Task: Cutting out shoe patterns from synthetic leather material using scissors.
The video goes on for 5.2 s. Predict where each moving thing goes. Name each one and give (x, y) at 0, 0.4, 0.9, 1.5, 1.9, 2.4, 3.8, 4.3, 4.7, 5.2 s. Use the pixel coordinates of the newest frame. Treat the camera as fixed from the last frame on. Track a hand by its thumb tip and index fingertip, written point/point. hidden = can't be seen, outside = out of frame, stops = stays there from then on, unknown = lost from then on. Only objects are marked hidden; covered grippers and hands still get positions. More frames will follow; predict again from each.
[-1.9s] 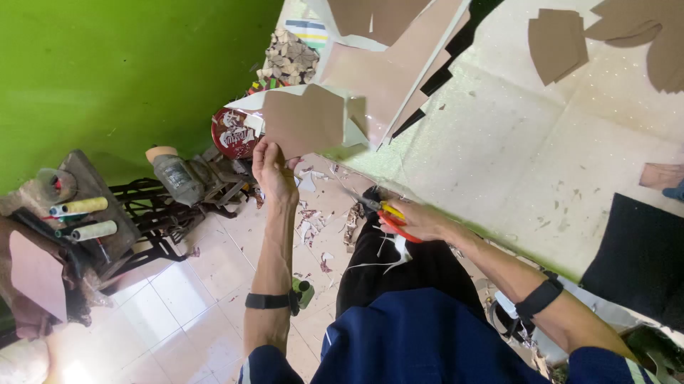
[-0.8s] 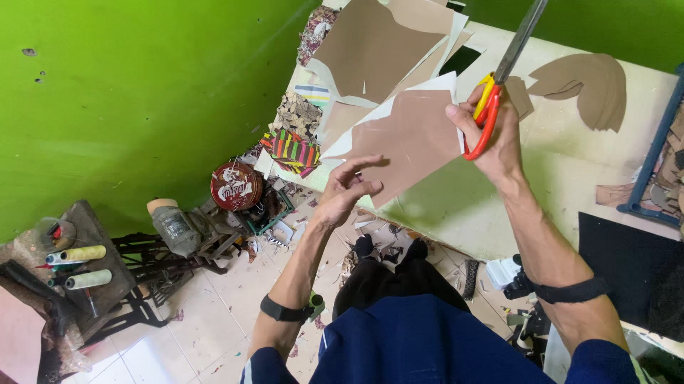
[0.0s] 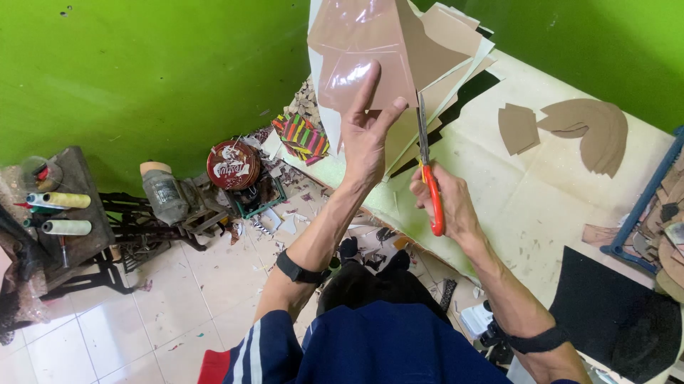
tan synthetic leather piece: (361, 59) (361, 65) (357, 67) (363, 72) (362, 77) (386, 70) (396, 80) (402, 84) (410, 95) (403, 98)
left hand: (401, 105)/(374, 63) (405, 111)/(379, 68) (402, 113)/(376, 71) (403, 123)/(383, 84) (402, 126)/(382, 87) (396, 122)/(382, 80) (397, 136)/(385, 84) (391, 119)/(379, 78) (405, 135)/(392, 90) (404, 136)/(389, 90)
right hand: (413, 185)/(416, 181) (407, 179)/(417, 177) (403, 184)/(422, 187) (402, 176)/(418, 179) (404, 175)/(425, 185) (417, 192)/(416, 190) (423, 185)/(433, 193) (421, 197)/(445, 208) (417, 185)/(424, 189) (410, 186)/(429, 197)

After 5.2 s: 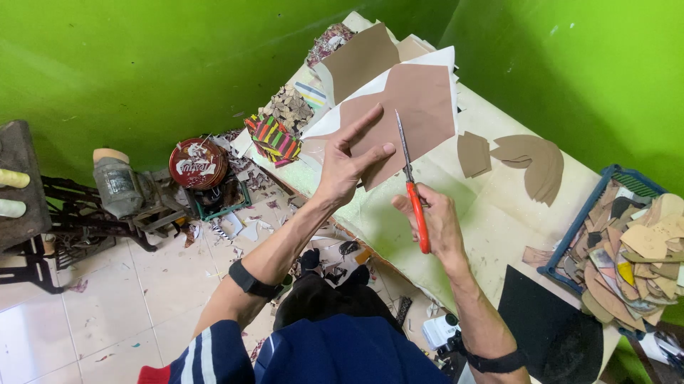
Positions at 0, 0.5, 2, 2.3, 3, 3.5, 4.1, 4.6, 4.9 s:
scissors with red and yellow handles: (409, 179) (416, 180) (423, 198) (424, 198) (425, 197) (437, 200) (518, 193) (430, 189) (402, 192)
tan synthetic leather piece: (392, 117) (395, 126) (385, 154) (385, 153) (394, 163) (409, 166) (440, 163) (377, 102) (371, 105)
left hand: (390, 152)/(380, 109) (395, 158)/(389, 121) (384, 173)/(397, 145) (382, 172)/(399, 145) (390, 181)/(408, 153) (405, 184)/(425, 160) (415, 157)/(409, 102) (397, 139)/(389, 103) (394, 140)/(382, 102)
right hand: (392, 199)/(407, 212) (398, 197)/(409, 211) (431, 201)/(418, 217) (408, 216)/(425, 226) (415, 213)/(416, 217) (422, 212)/(428, 224) (460, 192)/(482, 190) (420, 199)/(419, 201) (397, 220)/(392, 206)

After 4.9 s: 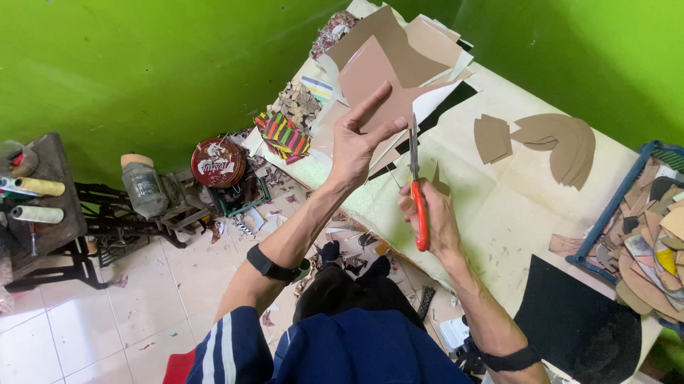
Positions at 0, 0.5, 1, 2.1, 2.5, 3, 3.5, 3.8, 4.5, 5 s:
scissors with red and yellow handles: (415, 179) (412, 171) (410, 166) (401, 167) (404, 167) (408, 166) (448, 166) (502, 162) (482, 170) (489, 147)
tan synthetic leather piece: (376, 91) (375, 93) (374, 104) (371, 137) (372, 139) (368, 158) (407, 176) (462, 153) (494, 127) (494, 127)
smaller tan synthetic leather piece: (438, 186) (438, 186) (438, 186) (438, 186) (438, 186) (438, 186) (438, 186) (438, 186) (429, 179) (437, 115)
left hand: (402, 126)/(389, 87) (399, 133)/(389, 93) (399, 144)/(390, 105) (382, 159)/(377, 118) (383, 160)/(377, 116) (377, 173)/(370, 127) (386, 179)/(382, 153) (391, 175)/(391, 161) (397, 202)/(403, 198) (424, 155)/(423, 143)
right hand: (411, 209)/(405, 194) (397, 187)/(401, 187) (394, 182)/(403, 189) (387, 181)/(396, 189) (392, 183)/(399, 192) (392, 181)/(407, 197) (424, 190)/(433, 188) (465, 176)/(477, 176) (466, 182)/(471, 189) (469, 158)/(469, 165)

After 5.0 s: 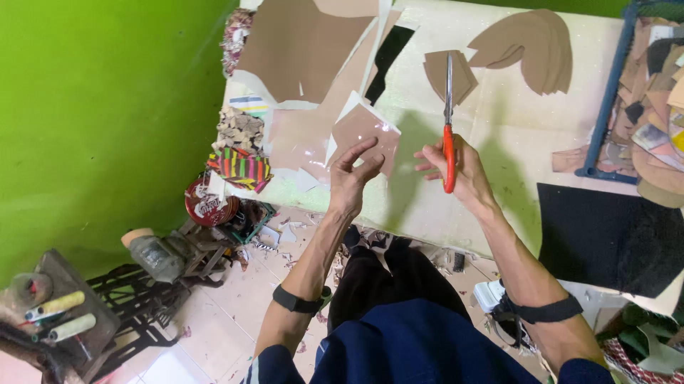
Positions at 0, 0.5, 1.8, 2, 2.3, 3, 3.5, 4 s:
scissors with red and yellow handles: (448, 125) (406, 112) (372, 237) (362, 234) (353, 236) (358, 226) (360, 227) (353, 226)
smaller tan synthetic leather piece: (366, 137) (322, 193) (158, 251) (192, 252) (210, 246) (223, 242) (223, 239) (245, 248)
left hand: (380, 159)/(375, 142) (358, 201)/(350, 157) (252, 191)/(229, 158) (275, 205)/(251, 166) (291, 205)/(271, 170) (300, 205)/(280, 169) (296, 202)/(276, 166) (315, 213)/(291, 173)
right hand: (429, 148)/(433, 150) (372, 162)/(388, 141) (359, 284)/(373, 237) (351, 255)/(366, 243) (341, 263)/(360, 248) (345, 254)/(374, 245) (348, 257)/(382, 251) (346, 258)/(362, 237)

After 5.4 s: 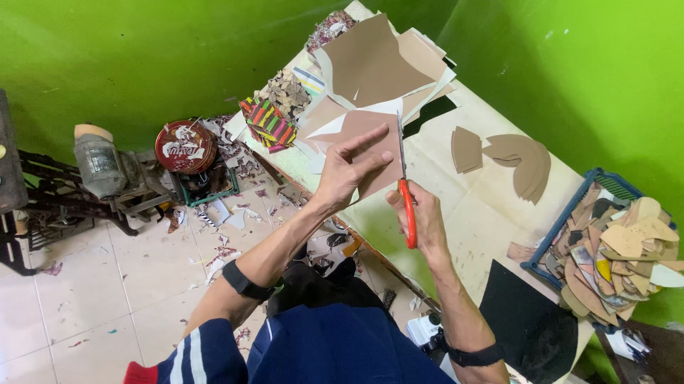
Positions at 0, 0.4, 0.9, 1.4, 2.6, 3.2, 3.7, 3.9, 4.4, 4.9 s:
scissors with red and yellow handles: (404, 180) (401, 198) (398, 201) (398, 202) (399, 198) (423, 183) (483, 176) (479, 172) (413, 193) (414, 185)
smaller tan synthetic leather piece: (369, 144) (352, 142) (353, 156) (351, 157) (356, 171) (364, 207) (405, 152) (399, 139) (382, 99) (380, 102)
left hand: (386, 160)/(386, 130) (366, 152)/(371, 139) (364, 174)/(374, 162) (367, 176)/(375, 164) (371, 179)/(382, 163) (369, 212)/(374, 210) (380, 158)/(358, 112) (411, 173)/(397, 112) (406, 138)/(398, 96) (407, 146)/(400, 105)
right hand: (389, 193)/(396, 205) (391, 212)/(391, 217) (389, 214)/(392, 223) (400, 228)/(394, 221) (385, 218)/(401, 223) (396, 201)/(405, 209) (430, 180)/(450, 178) (428, 178)/(448, 176) (405, 209)/(400, 203) (400, 198)/(401, 197)

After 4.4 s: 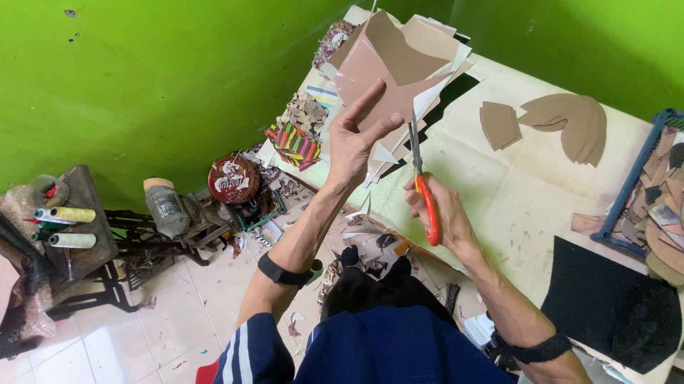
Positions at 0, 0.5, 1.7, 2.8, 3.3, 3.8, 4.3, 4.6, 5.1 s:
scissors with red and yellow handles: (419, 177) (417, 168) (422, 159) (445, 160) (505, 164) (477, 163) (435, 140) (374, 201) (393, 179)
smaller tan synthetic leather piece: (374, 91) (373, 94) (391, 127) (394, 199) (446, 172) (489, 122) stops
left hand: (396, 123)/(381, 84) (399, 131)/(386, 93) (405, 147)/(398, 108) (400, 203)/(392, 147) (377, 186)/(373, 166) (391, 177)/(388, 147) (387, 224)/(396, 204) (334, 220)/(338, 215) (355, 185)/(346, 161)
right hand: (410, 194)/(410, 189) (403, 185)/(409, 183) (407, 173)/(415, 174) (417, 184)/(433, 177) (467, 186)/(475, 186) (477, 180)/(491, 167) (435, 156)/(453, 134) (377, 209)/(380, 186) (397, 199)/(402, 171)

